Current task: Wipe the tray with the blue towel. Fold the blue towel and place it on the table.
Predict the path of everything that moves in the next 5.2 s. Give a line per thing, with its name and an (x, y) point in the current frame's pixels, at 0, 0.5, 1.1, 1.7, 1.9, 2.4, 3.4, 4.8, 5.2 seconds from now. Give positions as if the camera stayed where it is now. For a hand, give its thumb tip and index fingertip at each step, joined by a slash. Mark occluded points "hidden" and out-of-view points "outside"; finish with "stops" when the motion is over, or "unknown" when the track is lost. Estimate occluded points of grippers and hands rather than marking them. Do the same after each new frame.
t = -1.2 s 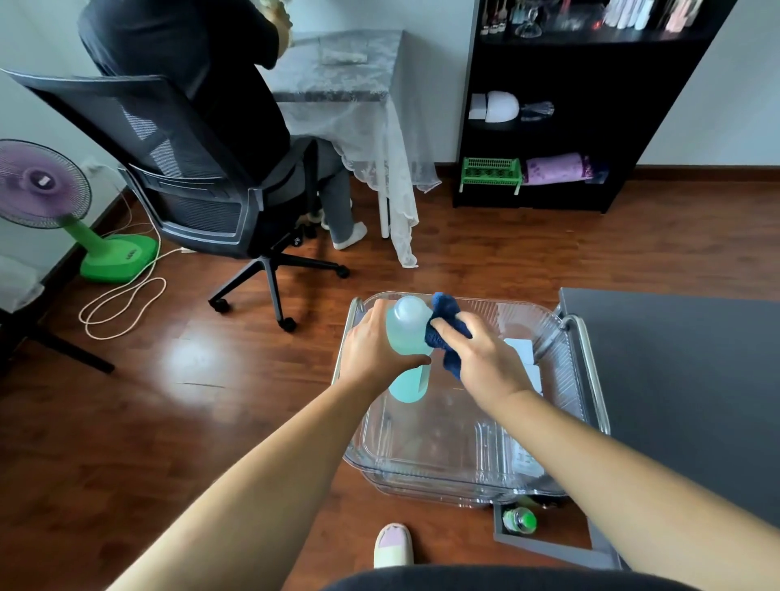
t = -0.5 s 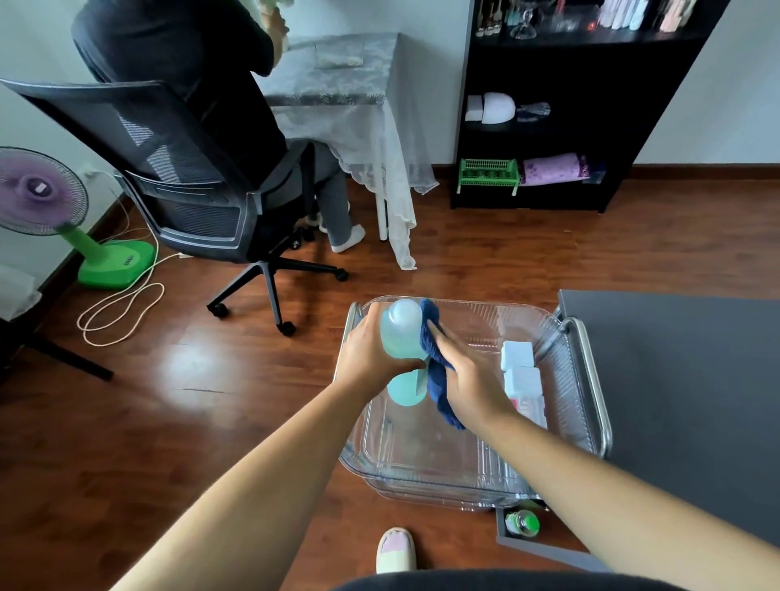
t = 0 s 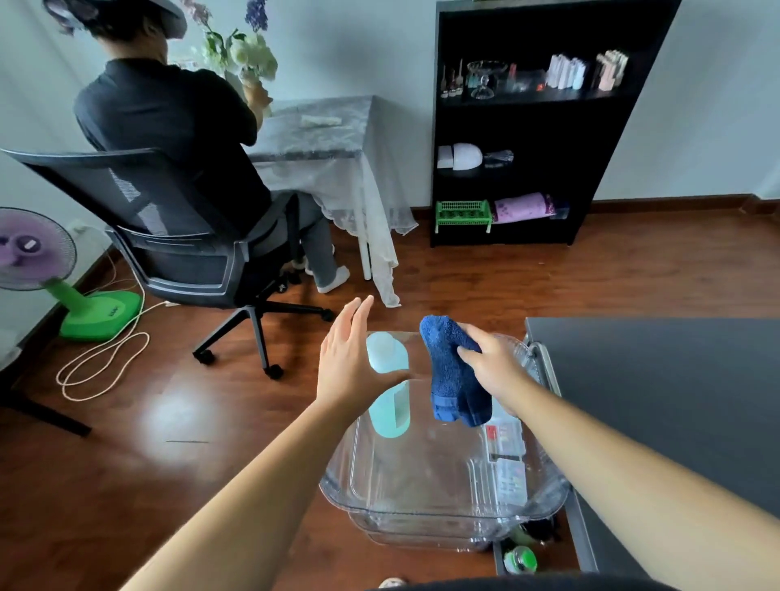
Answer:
blue towel: (455, 372) (657, 388) (720, 421) (688, 496) (695, 502) (629, 450) stops
translucent bottle of light blue liquid: (389, 385) (389, 385) (389, 385) (389, 385) (389, 385) (389, 385) (379, 369) (370, 349) (371, 349)
left hand: (415, 374)/(369, 298) (584, 358)/(576, 351) (694, 375)/(659, 371) (647, 552)/(636, 526) (663, 565)/(648, 522) (500, 405)/(500, 401) (376, 371)/(361, 336) (365, 359)/(351, 313) (376, 373)/(357, 341)
right hand: (458, 348)/(441, 324) (627, 363)/(613, 343) (729, 411)/(738, 418) (737, 568)/(690, 539) (747, 551)/(699, 539) (531, 390)/(513, 385) (385, 374)/(388, 327) (376, 359)/(379, 315) (412, 378)/(419, 333)

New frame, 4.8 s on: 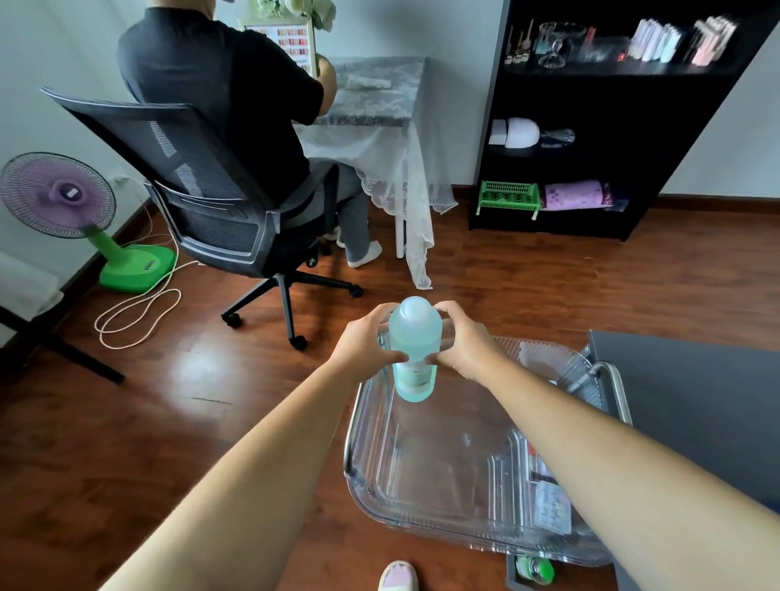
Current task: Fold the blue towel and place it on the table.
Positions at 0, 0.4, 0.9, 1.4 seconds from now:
left hand: (410, 358)/(398, 305) (423, 378)/(405, 340) (458, 482)/(446, 421) (454, 494)/(445, 427)
right hand: (421, 359)/(428, 310) (460, 384)/(471, 335) (470, 488)/(481, 428) (470, 490)/(472, 431)

